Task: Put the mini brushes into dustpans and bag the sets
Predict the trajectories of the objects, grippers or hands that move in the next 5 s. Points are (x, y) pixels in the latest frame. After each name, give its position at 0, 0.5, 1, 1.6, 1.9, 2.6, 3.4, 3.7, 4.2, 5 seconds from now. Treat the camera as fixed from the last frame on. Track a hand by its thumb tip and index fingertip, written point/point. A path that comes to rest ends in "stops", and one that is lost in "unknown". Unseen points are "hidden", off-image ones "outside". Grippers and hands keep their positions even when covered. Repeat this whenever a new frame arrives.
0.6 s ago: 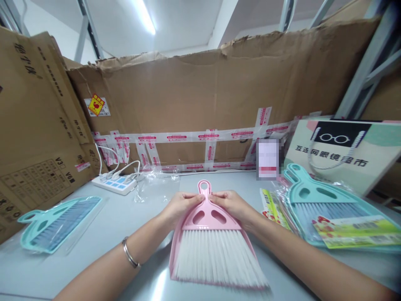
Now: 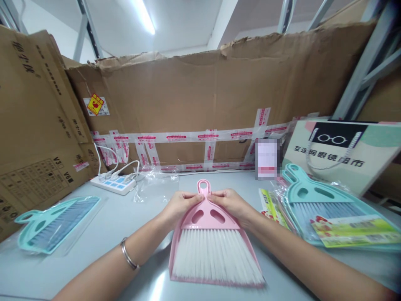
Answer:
pink mini brush with white bristles: (209, 232) (206, 228) (200, 219) (203, 228) (206, 211) (219, 194) (213, 225) (214, 231) (214, 232) (211, 231)
pink dustpan: (211, 239) (209, 234) (196, 223) (194, 232) (186, 215) (198, 228) (215, 233) (217, 240) (217, 242) (214, 240)
left hand: (207, 195)/(209, 200) (204, 190)/(205, 196) (193, 181)/(193, 185) (191, 179)/(189, 184) (173, 166)/(176, 174) (181, 176)/(187, 189) (208, 194)/(207, 192) (209, 198)/(209, 199) stops
right hand: (202, 200)/(204, 203) (206, 191)/(204, 189) (199, 209)/(202, 205) (204, 213)/(205, 210) (208, 199)/(213, 197) (220, 181)/(222, 180) (207, 194)/(206, 192) (208, 198)/(203, 200) (207, 198)/(203, 203) (205, 198)/(204, 200)

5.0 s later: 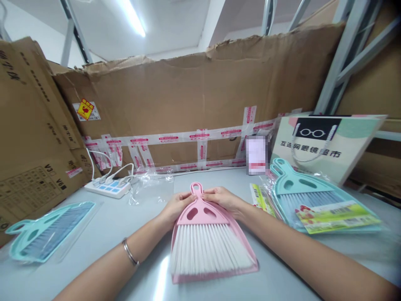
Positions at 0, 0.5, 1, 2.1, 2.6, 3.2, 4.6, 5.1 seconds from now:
pink mini brush with white bristles: (204, 227) (210, 232) (211, 236) (201, 237) (194, 235) (203, 245) (200, 243) (200, 232)
pink dustpan: (207, 236) (216, 244) (217, 250) (207, 257) (199, 255) (210, 266) (208, 266) (204, 245)
left hand: (200, 197)/(202, 198) (203, 199)/(202, 199) (203, 198)/(201, 198) (191, 186)/(193, 177) (191, 185)/(193, 182) (195, 188)/(197, 183) (198, 188)/(197, 191) (195, 197)/(194, 182)
right hand: (197, 197)/(197, 199) (198, 198)/(199, 201) (198, 196)/(198, 197) (193, 188)/(189, 181) (192, 191)/(189, 189) (188, 189)/(192, 195) (195, 186)/(199, 200) (200, 182)/(197, 180)

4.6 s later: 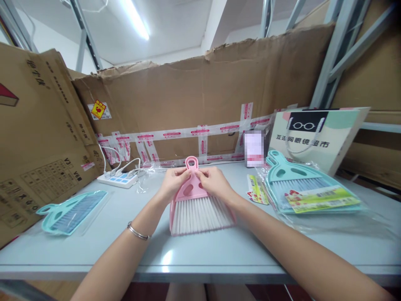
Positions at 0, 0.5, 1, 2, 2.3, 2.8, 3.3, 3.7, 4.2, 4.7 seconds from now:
colorful paper label card: (257, 190) (257, 190) (255, 192) (196, 213) (201, 212) (202, 211) (202, 211) (202, 211) (202, 211) (200, 205)
clear plastic bag: (154, 176) (154, 176) (154, 176) (157, 179) (159, 179) (193, 156) (192, 150) (199, 144) (169, 140) (192, 168)
left hand: (197, 171)/(197, 175) (195, 182)/(195, 170) (193, 185)/(194, 179) (169, 182)/(164, 180) (167, 182)/(161, 181) (180, 171)/(185, 170) (188, 180)/(194, 179) (189, 169)/(187, 162) (161, 157)/(162, 160) (191, 176)/(188, 180)
right hand: (194, 171)/(198, 183) (200, 169)/(197, 168) (249, 180)/(244, 175) (202, 207)/(202, 198) (202, 190)/(204, 185) (207, 174)/(208, 167) (219, 161)/(211, 163) (210, 166)/(207, 160) (217, 159)/(213, 164) (218, 210)/(220, 199)

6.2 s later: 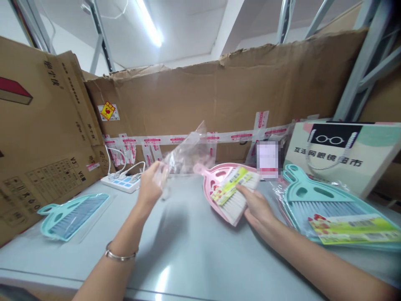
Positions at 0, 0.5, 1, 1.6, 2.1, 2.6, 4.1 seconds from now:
pink mini brush with white bristles: (227, 189) (214, 201) (214, 200) (212, 198) (214, 197) (223, 183) (209, 174)
pink dustpan: (226, 194) (213, 208) (212, 206) (211, 203) (214, 201) (225, 186) (210, 177)
colorful paper label card: (229, 186) (223, 199) (217, 196) (219, 198) (219, 197) (228, 190) (211, 181)
clear plastic bag: (187, 155) (181, 174) (186, 180) (199, 187) (210, 191) (222, 185) (209, 175)
left hand: (171, 169)/(170, 174) (167, 178)/(169, 179) (187, 189)/(189, 193) (206, 199)/(205, 203) (215, 203)/(214, 207) (200, 186)/(190, 175) (199, 186)/(193, 169)
right hand: (234, 185)/(236, 181) (226, 192)/(222, 188) (221, 195)/(219, 189) (221, 196)/(218, 187) (218, 197)/(217, 188) (232, 187)/(235, 178) (229, 187)/(228, 189)

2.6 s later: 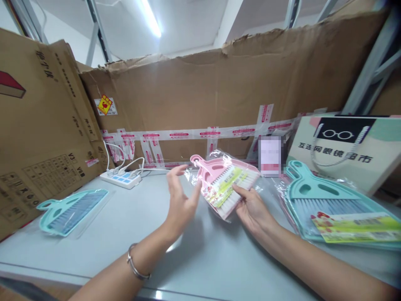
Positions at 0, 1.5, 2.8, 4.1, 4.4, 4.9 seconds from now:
pink mini brush with white bristles: (222, 180) (208, 171) (207, 169) (234, 149) (239, 147) (190, 184)
pink dustpan: (224, 183) (209, 173) (208, 171) (234, 152) (238, 152) (191, 187)
colorful paper label card: (228, 187) (209, 178) (209, 186) (247, 213) stops
clear plastic bag: (221, 181) (208, 171) (205, 170) hidden (123, 167) (118, 181)
left hand: (199, 183)/(188, 171) (198, 183)/(192, 165) (192, 178)/(183, 164) unknown
right hand: (232, 183)/(235, 175) (229, 184)/(228, 185) (226, 186)/(224, 185) (250, 169)/(249, 169) (251, 163)/(257, 161) (226, 177)/(231, 166)

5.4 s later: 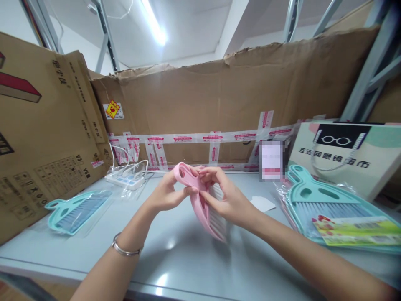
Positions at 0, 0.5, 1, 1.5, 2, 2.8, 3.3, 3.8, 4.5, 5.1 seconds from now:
pink mini brush with white bristles: (207, 201) (204, 180) (207, 192) (209, 202) stops
pink dustpan: (200, 207) (172, 191) (173, 196) (170, 195) (178, 194) (171, 197) stops
teal mini brush with blue bristles: (328, 206) (328, 206) (328, 206) (328, 206) (325, 199) (206, 167) (212, 168) (216, 173) (209, 175) (221, 162)
teal dustpan: (331, 212) (331, 212) (331, 212) (331, 212) (328, 205) (207, 170) (214, 172) (219, 177) (208, 180) (178, 163)
colorful paper label card: (357, 232) (357, 232) (357, 232) (357, 232) (356, 231) (224, 186) (238, 197) stops
clear plastic bag: (340, 216) (340, 216) (340, 216) (340, 216) (336, 211) (210, 173) (213, 174) (172, 174) (127, 174) (127, 174)
left hand: (201, 190)/(203, 179) (166, 186)/(160, 176) (155, 201)/(166, 196) (149, 182)/(149, 177) (189, 181)/(191, 178) (194, 168)/(184, 163) (201, 169)/(194, 175) unknown
right hand: (201, 194)/(198, 177) (211, 190)/(205, 192) unknown

